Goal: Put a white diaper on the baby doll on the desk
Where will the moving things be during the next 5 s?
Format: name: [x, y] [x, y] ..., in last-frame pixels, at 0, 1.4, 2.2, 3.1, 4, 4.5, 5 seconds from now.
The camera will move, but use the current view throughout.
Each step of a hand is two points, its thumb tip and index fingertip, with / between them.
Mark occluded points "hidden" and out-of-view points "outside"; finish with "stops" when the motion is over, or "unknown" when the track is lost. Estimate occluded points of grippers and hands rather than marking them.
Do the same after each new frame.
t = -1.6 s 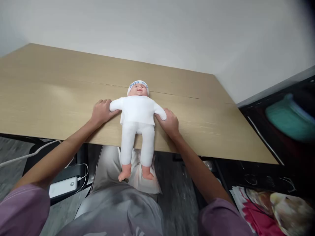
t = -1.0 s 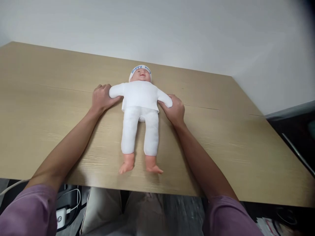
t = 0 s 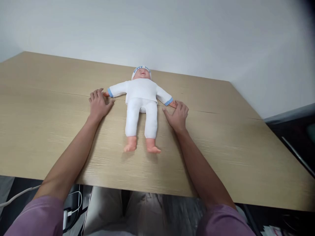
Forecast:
baby doll in white clothes: [142, 98] [142, 98] [142, 98] [142, 98] [141, 90] [140, 86] [143, 92]
white diaper: [146, 213] outside [139, 209] [136, 181] [139, 184] [140, 153] [140, 128]
left hand: [114, 101]/[104, 89] outside outside/[132, 213] [125, 141]/[144, 134] [166, 127]/[171, 112] [163, 103]/[168, 87] [162, 112]/[164, 99]
right hand: [164, 108]/[174, 101] outside [156, 221]/[166, 204] [125, 180]/[129, 157] [125, 159]/[128, 139] unknown

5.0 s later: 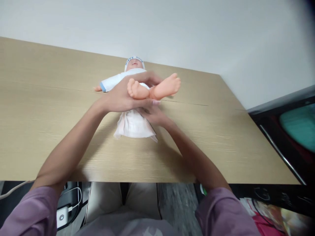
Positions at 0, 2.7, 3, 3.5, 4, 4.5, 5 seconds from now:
baby doll in white clothes: [139, 85] [134, 101] stops
white diaper: [136, 122] [134, 109] [134, 111] [135, 116] [136, 118] [132, 119] [135, 114]
right hand: [139, 108]/[138, 109] [145, 93]/[146, 99] [156, 99]/[156, 97] [155, 110]/[157, 111] [155, 110]/[161, 116] [146, 99]/[149, 104] [151, 112]/[145, 102]

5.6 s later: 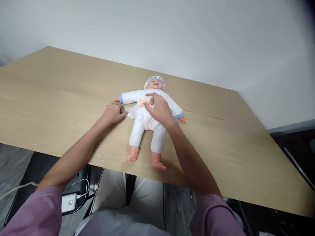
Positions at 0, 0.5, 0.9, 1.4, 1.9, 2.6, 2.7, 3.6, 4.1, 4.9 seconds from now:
white diaper: [146, 117] [146, 117] [147, 116] [149, 116] [153, 117] [153, 112] [154, 112] [153, 114] stops
left hand: [127, 112]/[122, 113] [134, 100]/[128, 104] [150, 92]/[144, 101] [144, 95]/[139, 97] [146, 134]/[140, 133] [148, 122]/[144, 121] [147, 122]/[144, 120] [148, 123]/[142, 116] [149, 120]/[144, 117] [147, 118]/[143, 116]
right hand: [146, 103]/[146, 96] [146, 104]/[145, 96] [146, 98]/[145, 94] [153, 98]/[152, 91] [155, 137]/[153, 137] [152, 125]/[151, 124] [152, 126]/[151, 124] [155, 124]/[158, 124] [155, 124]/[158, 127] [157, 124]/[159, 124]

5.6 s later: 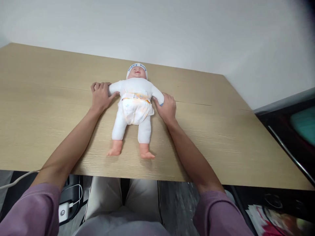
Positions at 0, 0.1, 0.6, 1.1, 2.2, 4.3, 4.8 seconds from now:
baby doll in white clothes: [136, 96] [136, 96] [161, 172] outside [137, 232] outside outside
white diaper: [135, 109] [135, 109] [196, 235] outside outside [152, 218] [152, 215]
left hand: [120, 93]/[113, 87] [122, 93]/[115, 90] [116, 180]/[107, 169] outside outside outside outside
right hand: [154, 97]/[159, 96] [153, 96]/[157, 98] [172, 138]/[170, 133] [138, 199]/[136, 187] [141, 201]/[137, 193] [156, 193]/[156, 193] unknown

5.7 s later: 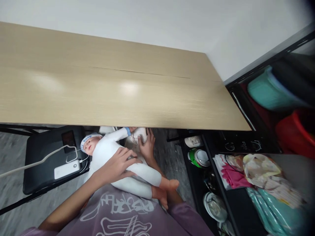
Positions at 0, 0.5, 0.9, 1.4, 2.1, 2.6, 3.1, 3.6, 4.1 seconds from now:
baby doll in white clothes: [117, 164] [114, 165] [113, 169] [135, 158] [131, 130] [129, 95] [129, 71] [128, 65] [127, 65]
left hand: [138, 175]/[141, 163] [123, 170]/[127, 163] [98, 175]/[92, 167] [109, 158]/[100, 140] [106, 121]/[100, 110] [111, 91]/[104, 86] [113, 69]/[105, 63] [111, 67]/[103, 61] [108, 72]/[93, 59]
right hand: [140, 137]/[146, 128] [118, 141]/[115, 137] [111, 145]/[108, 140] [153, 133]/[150, 124] [153, 118]/[156, 115] [145, 92]/[152, 90] [145, 72]/[152, 71] [146, 70]/[154, 68] [146, 77]/[156, 68]

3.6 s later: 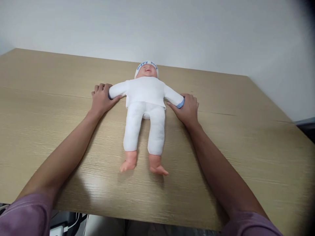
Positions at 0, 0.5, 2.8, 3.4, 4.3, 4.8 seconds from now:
baby doll in white clothes: [146, 100] [146, 104] [146, 104] [146, 104] [147, 97] [151, 91]
white diaper: hidden hidden outside outside outside [144, 149]
left hand: [122, 97]/[112, 88] [116, 104]/[98, 88] outside [115, 166]/[128, 150] [178, 157]/[188, 142] [211, 132]/[199, 95]
right hand: [169, 101]/[179, 97] [169, 111]/[185, 100] outside/[133, 210] [118, 212]/[126, 179] [126, 181]/[129, 156] [132, 121]/[136, 107]

